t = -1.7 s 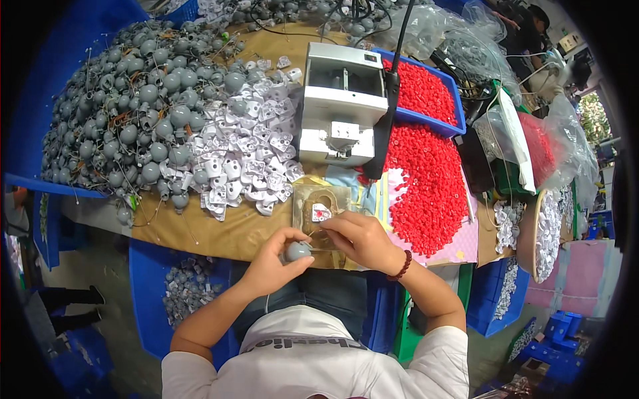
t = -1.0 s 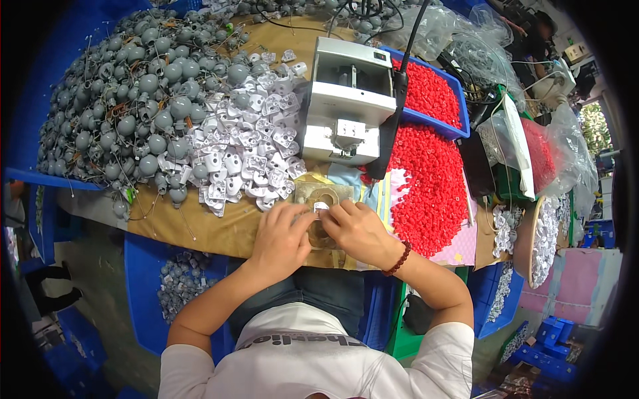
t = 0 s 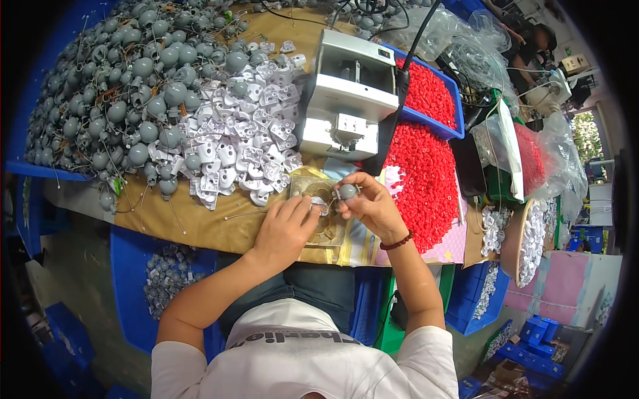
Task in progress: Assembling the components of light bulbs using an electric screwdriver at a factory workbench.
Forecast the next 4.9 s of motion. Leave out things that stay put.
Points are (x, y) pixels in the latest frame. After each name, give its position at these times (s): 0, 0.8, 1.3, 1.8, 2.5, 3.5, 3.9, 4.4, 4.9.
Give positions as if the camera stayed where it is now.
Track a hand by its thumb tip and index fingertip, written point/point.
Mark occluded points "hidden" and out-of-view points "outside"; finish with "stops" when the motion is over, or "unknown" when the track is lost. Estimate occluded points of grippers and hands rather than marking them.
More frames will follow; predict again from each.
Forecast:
black electric screwdriver: (389, 122) (389, 122) (400, 120) (418, 75) (392, 159) (411, 151) (392, 122) stops
gray ball component with cord: (347, 192) (323, 194) (323, 195) (323, 196) hidden (321, 194) (325, 203) (310, 216) hidden
left hand: (305, 227)/(314, 208) (311, 216)/(319, 195) (314, 215)/(319, 195) (315, 215)/(320, 195) (314, 214)/(318, 197) (315, 211)/(316, 190) (314, 217)/(318, 198) (299, 235)/(301, 213) (236, 231)/(237, 218)
right hand: (346, 196)/(343, 182) (317, 206)/(331, 184) (391, 118)/(412, 108) (369, 74)/(390, 52) (333, 179)/(357, 129) (375, 149)/(393, 132) (336, 189)/(340, 175) (354, 182)/(352, 170) (396, 188)/(394, 186)

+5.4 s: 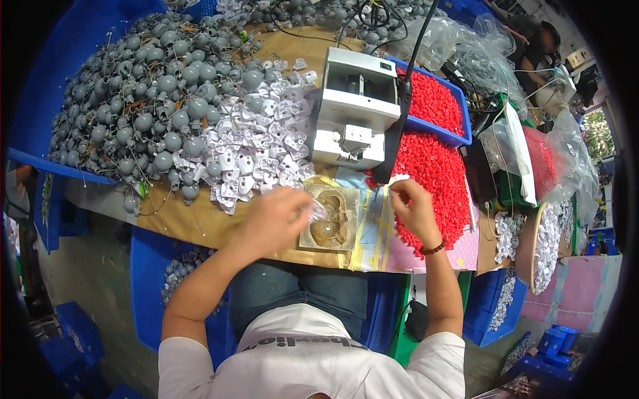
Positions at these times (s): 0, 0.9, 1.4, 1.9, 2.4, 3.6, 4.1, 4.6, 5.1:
gray ball component with cord: hidden hidden hidden (317, 235) (311, 242) (360, 210) (356, 199) (335, 207) (331, 203)
small white plastic housing: (316, 211) (329, 212) (328, 214) (328, 214) (328, 212) (329, 212) stops
left hand: (303, 212)/(305, 204) (184, 114)/(180, 103) (315, 178)/(313, 157) (321, 247)/(321, 210) (319, 250)/(314, 228) (317, 234)/(325, 215) (319, 233)/(325, 216) (318, 232)/(323, 217) (326, 220)/(329, 203)
right hand: (390, 198)/(391, 192) (335, 222)/(332, 212) (337, 201)/(336, 166) (345, 218)/(334, 195) (337, 228)/(329, 216) (354, 214)/(357, 200) (348, 204)/(347, 197) (337, 219)/(332, 198) (372, 167)/(392, 144)

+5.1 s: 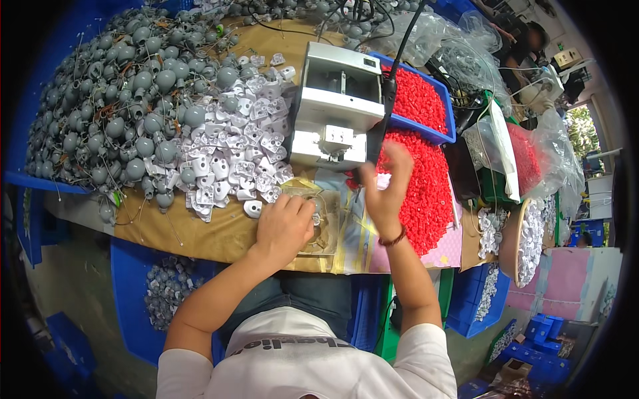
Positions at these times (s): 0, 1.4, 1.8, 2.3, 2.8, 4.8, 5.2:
black electric screwdriver: (380, 125) (375, 158) (372, 182) (350, 218) (408, 151) (383, 137) (383, 137)
small white plastic housing: hidden hidden hidden hidden hidden (296, 219) (313, 220)
left hand: (309, 224)/(312, 207) (309, 224)/(312, 205) (309, 224)/(309, 211) (305, 221)/(304, 211) (309, 224)/(312, 204) (288, 230)/(293, 213) (308, 227)/(310, 216)
right hand: (357, 170)/(378, 146) (325, 182)/(352, 135) (312, 203)/(324, 188) (297, 224)/(307, 196) (385, 158)/(400, 144) (387, 195)/(382, 188) (326, 221)/(329, 216)

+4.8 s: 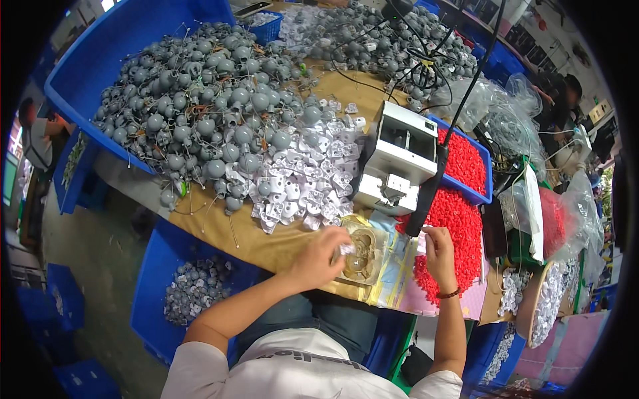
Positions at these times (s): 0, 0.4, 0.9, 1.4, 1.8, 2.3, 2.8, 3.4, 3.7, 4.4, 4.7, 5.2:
gray ball component with cord: hidden hidden hidden (309, 109) (315, 187) (323, 277) (332, 279) (373, 267) (391, 261) (373, 247) (365, 244) (367, 240)
small white plastic housing: (346, 248) (360, 252) (359, 249) (356, 248) (364, 249) stops
left hand: (337, 257)/(344, 242) (353, 258)/(357, 249) (320, 140)/(327, 121) (318, 110)/(322, 100) (364, 221)/(374, 221) (335, 282)/(336, 271) (339, 284)/(341, 274) (340, 268)/(354, 249) (345, 266)/(358, 250) (346, 262)/(354, 251) (346, 261)/(351, 253) (355, 255)/(361, 241)
right hand: (424, 241)/(421, 235) (371, 254)/(375, 251) (361, 261)/(362, 254) (358, 258)/(361, 253) (389, 254)/(409, 226) (366, 262)/(360, 252) (365, 267)/(360, 252) (367, 267)/(363, 250) (394, 270)/(396, 252) (372, 253)/(369, 241) (362, 252)/(365, 235) (366, 245)/(379, 219)

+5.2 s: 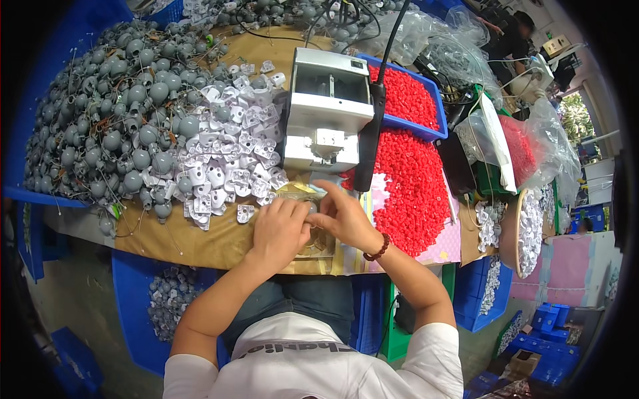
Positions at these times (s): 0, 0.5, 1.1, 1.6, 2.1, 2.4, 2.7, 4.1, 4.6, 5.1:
black electric screwdriver: (371, 137) (423, 142) (369, 91) (378, 90) (401, 98) (357, 86) (364, 150) (379, 152) (371, 136) (371, 136)
left hand: (304, 227)/(305, 210) (303, 227)/(304, 208) (305, 226)/(305, 209) (306, 227)/(306, 209) (304, 227)/(305, 210) (305, 226)/(305, 208) (303, 227)/(305, 209) (304, 230)/(305, 211) (305, 229)/(304, 211) (226, 225)/(240, 200)
right hand: (313, 213)/(320, 181) (389, 134)/(431, 110) (325, 106)/(344, 76) (327, 102)/(351, 69) (337, 111)/(353, 91) (316, 105)/(335, 77) (317, 177)/(335, 132) (362, 190)/(375, 173) (323, 191)/(322, 192) (418, 66)/(404, 67)

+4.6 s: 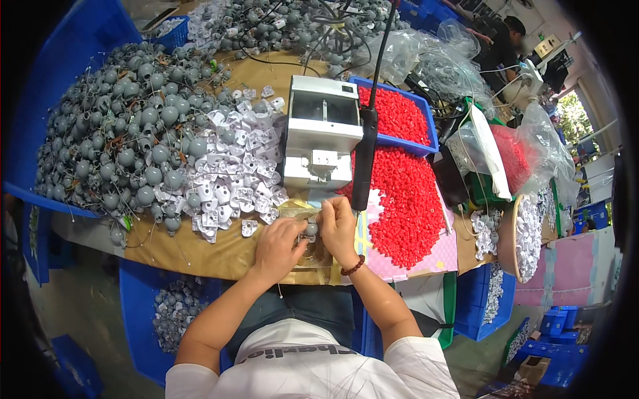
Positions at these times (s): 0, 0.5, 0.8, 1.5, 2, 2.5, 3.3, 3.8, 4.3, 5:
small white plastic housing: hidden hidden hidden hidden hidden hidden (258, 233) (303, 244) (300, 233) (304, 235)
tiny red plastic insert: hidden hidden hidden hidden hidden hidden hidden (332, 225) (319, 229) (302, 235)
left hand: (304, 242)/(302, 225) (231, 236)/(243, 214) (325, 73)/(321, 66) (288, 82)/(293, 88) (294, 94)/(299, 100) (259, 92)/(262, 77) (251, 246)/(256, 236) (302, 248)/(300, 234) (235, 200)/(230, 184) (200, 95)/(197, 62)
right hand: (319, 207)/(319, 208) (403, 86)/(390, 87) (373, 18)/(345, 31) (300, 99)/(322, 91) (305, 91)/(321, 83) (383, 162)/(380, 156) (377, 198)/(377, 194) (334, 231)/(336, 225) (312, 246)/(307, 237) (350, 214)/(350, 197)

